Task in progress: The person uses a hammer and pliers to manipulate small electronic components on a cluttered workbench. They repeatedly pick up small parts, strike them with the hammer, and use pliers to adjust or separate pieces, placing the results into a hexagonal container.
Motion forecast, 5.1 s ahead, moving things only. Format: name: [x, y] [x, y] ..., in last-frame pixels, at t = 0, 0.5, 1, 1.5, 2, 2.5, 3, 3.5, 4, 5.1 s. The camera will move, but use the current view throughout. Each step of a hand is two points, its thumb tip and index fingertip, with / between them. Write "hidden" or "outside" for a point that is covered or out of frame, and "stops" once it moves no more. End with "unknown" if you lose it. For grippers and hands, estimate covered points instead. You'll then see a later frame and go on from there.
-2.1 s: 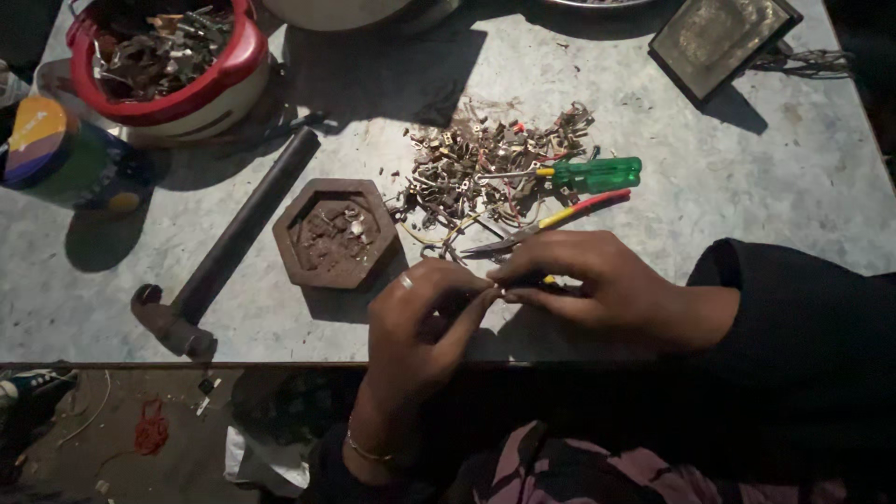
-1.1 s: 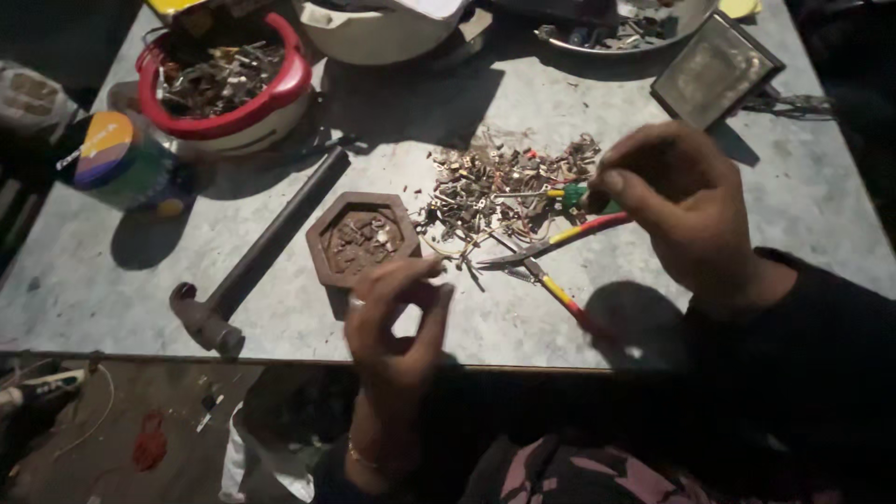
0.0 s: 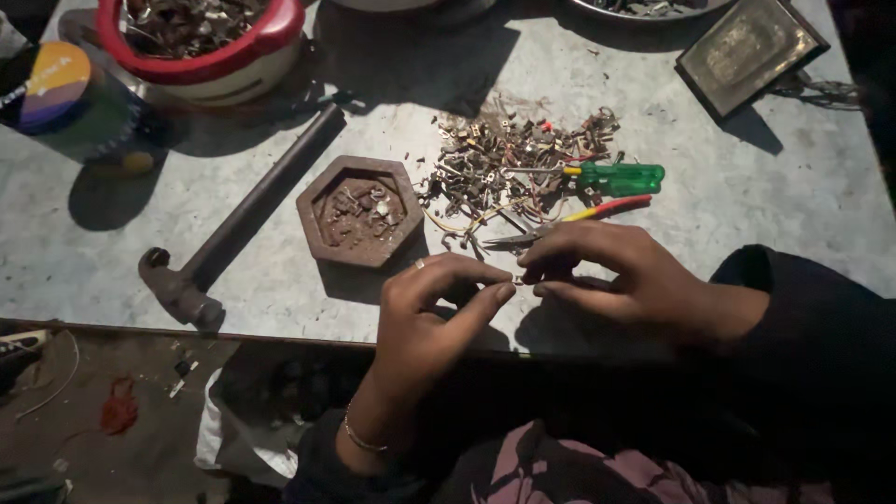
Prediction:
claw hammer with dark handle: [242, 221] [242, 221] [242, 221] [242, 221] [242, 221] [242, 221] [242, 221] [242, 221] [242, 221] [216, 199]
green-handled screwdriver: [599, 176] [570, 170] [571, 161] [548, 210] [574, 218] [551, 205] [555, 210] [559, 202] hidden hidden
small metal component: [518, 280] [477, 267] [457, 262] [492, 271] [522, 285] [458, 246] [215, 237] [198, 225] [193, 230] [77, 277]
left hand: [507, 292]/[500, 279] [476, 279]/[461, 279] [451, 273]/[442, 258] [484, 280]/[479, 274] [511, 304]/[507, 267] [447, 258]/[443, 239] [206, 234]/[195, 236] [190, 235]/[179, 232] [187, 233]/[170, 229] [101, 279]/[56, 278]
right hand: [550, 294]/[528, 265] [587, 213]/[573, 177] [584, 190]/[575, 153] [547, 262]/[534, 228] [540, 285]/[530, 276] [543, 274]/[536, 220] [556, 245]/[547, 203] [520, 215]/[504, 190] [400, 214]/[356, 203] [255, 226]/[206, 217]

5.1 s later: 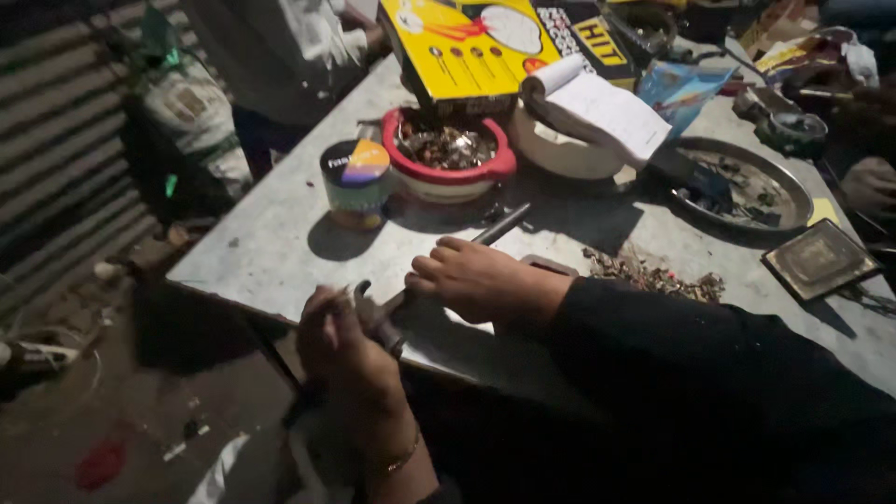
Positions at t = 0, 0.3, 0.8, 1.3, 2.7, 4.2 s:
claw hammer with dark handle: [441, 266] [569, 248] [696, 335] [662, 382] [663, 396] [670, 390]
small metal component: [343, 291] [341, 304] [539, 302] [524, 316] [536, 332] [550, 337]
left hand: [348, 298]/[340, 287] [335, 322]/[342, 305] [532, 312]/[526, 294] [513, 323]/[518, 302] [525, 342]/[533, 321] [544, 347]/[539, 329]
right hand: [439, 295]/[406, 279] [551, 272]/[524, 231] [673, 336]/[660, 311] [632, 394]/[609, 378] [629, 408]/[614, 382] [639, 405]/[619, 367]

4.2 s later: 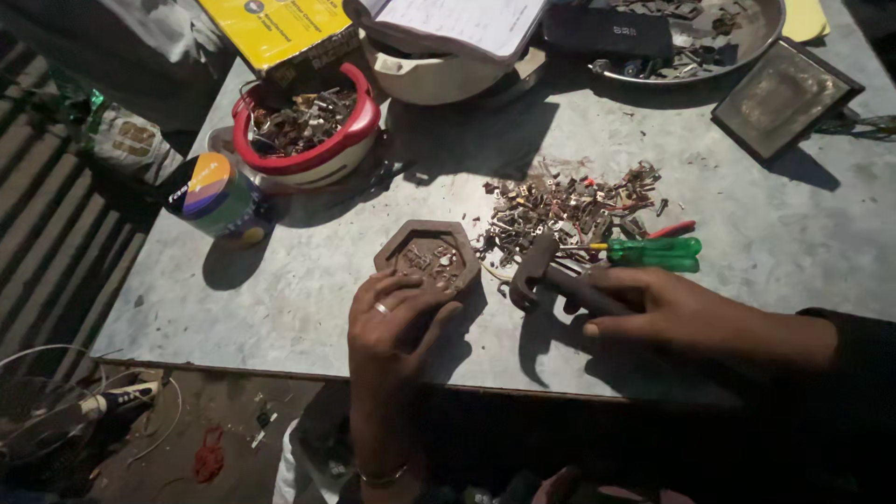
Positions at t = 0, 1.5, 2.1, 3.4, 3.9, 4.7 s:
claw hammer with dark handle: [610, 308] [575, 289] [583, 292] [580, 288] stops
small metal component: [456, 295] [469, 283] [466, 283] [461, 285] [441, 281] [445, 281]
left hand: [454, 308]/[440, 293] [472, 313]/[462, 293] [473, 314]/[461, 292] [464, 295]/[449, 285] [435, 295]/[429, 278] [438, 289]/[434, 277]
right hand: [582, 332]/[565, 291] [562, 319]/[526, 261] [563, 320]/[533, 271] [580, 316]/[524, 257] [580, 321]/[521, 248] [566, 305]/[532, 259]

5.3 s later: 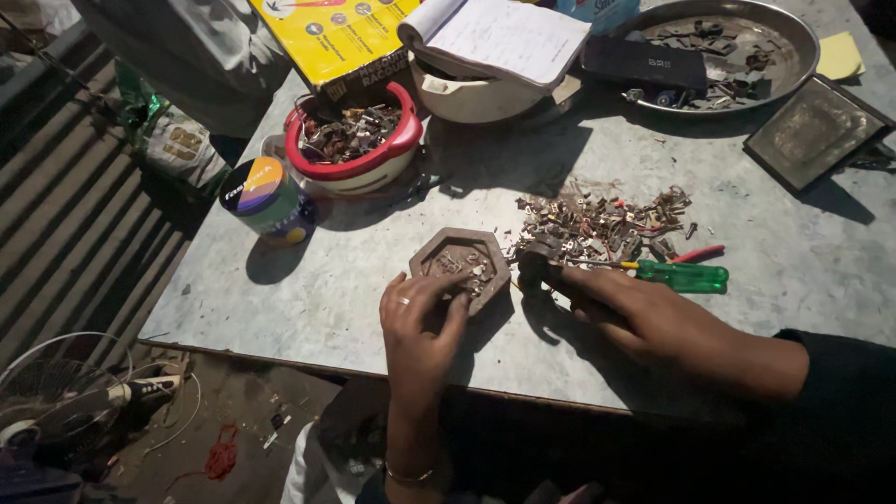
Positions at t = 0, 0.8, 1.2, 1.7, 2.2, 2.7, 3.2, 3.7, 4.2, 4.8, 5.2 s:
left hand: [464, 298]/[462, 277] [473, 304]/[470, 289] stops
right hand: [584, 317]/[559, 275] [601, 329]/[558, 267] [596, 334]/[555, 268] [599, 334]/[554, 269] [595, 337]/[554, 267] [598, 340]/[552, 267] [590, 339]/[556, 266] stops

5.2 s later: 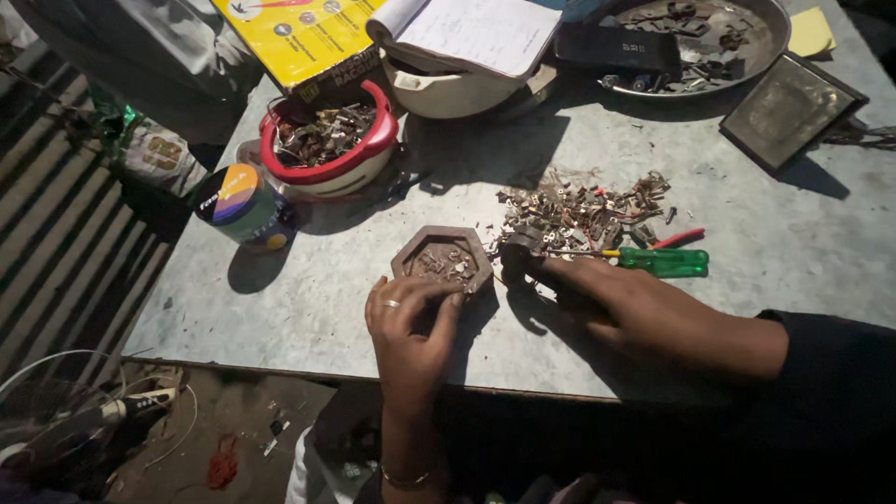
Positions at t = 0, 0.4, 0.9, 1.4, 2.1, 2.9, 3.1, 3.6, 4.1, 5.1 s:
claw hammer with dark handle: [585, 294] [588, 298] [588, 298] [575, 310] [582, 292] [569, 316] [587, 305] [594, 306] [587, 302] [579, 299]
small metal component: [462, 291] [463, 291] [475, 288] [478, 286] [475, 286] [472, 285] [475, 285] [478, 291] [532, 317] [549, 328]
left hand: [458, 296]/[451, 289] [459, 297]/[452, 289] [467, 294]/[459, 288] [469, 292]/[461, 286] [468, 295]/[458, 288] [466, 292]/[455, 285] [468, 295]/[459, 286] [474, 300]/[466, 289] [518, 330]/[518, 313] [539, 331]/[536, 321]
right hand: [579, 325]/[541, 261] [588, 336]/[539, 255] [574, 328]/[545, 266] [569, 339]/[529, 272] [575, 325]/[543, 263] [572, 356]/[522, 297] [583, 336]/[544, 268] [614, 343]/[539, 264] [577, 326]/[549, 290] [564, 343]/[558, 325]

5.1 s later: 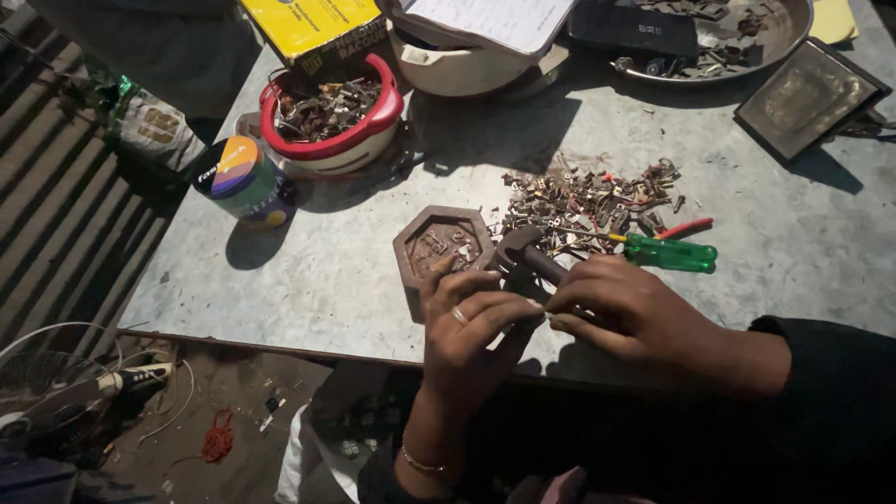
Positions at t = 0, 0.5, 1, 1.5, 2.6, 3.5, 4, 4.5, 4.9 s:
claw hammer with dark handle: [577, 287] [582, 291] [580, 291] [568, 317] stops
small metal component: [546, 315] [545, 328] [556, 343] [566, 338] [558, 336] [558, 326] [557, 329] [550, 322] [546, 321]
left hand: [536, 318]/[533, 308] [541, 332]/[528, 315] [551, 344]/[537, 329] [547, 343]/[539, 342] [564, 346]/[538, 327] [555, 338]/[545, 320] [556, 338]/[543, 322] [549, 329]/[533, 320] [555, 334]/[533, 317]
right hand: [560, 331]/[555, 313] [577, 350]/[556, 312] [573, 344]/[564, 334] [583, 342]/[571, 333] [584, 342]/[572, 329] [570, 335]/[563, 318] [570, 334]/[560, 320] [569, 337]/[555, 305] [569, 341]/[558, 312]

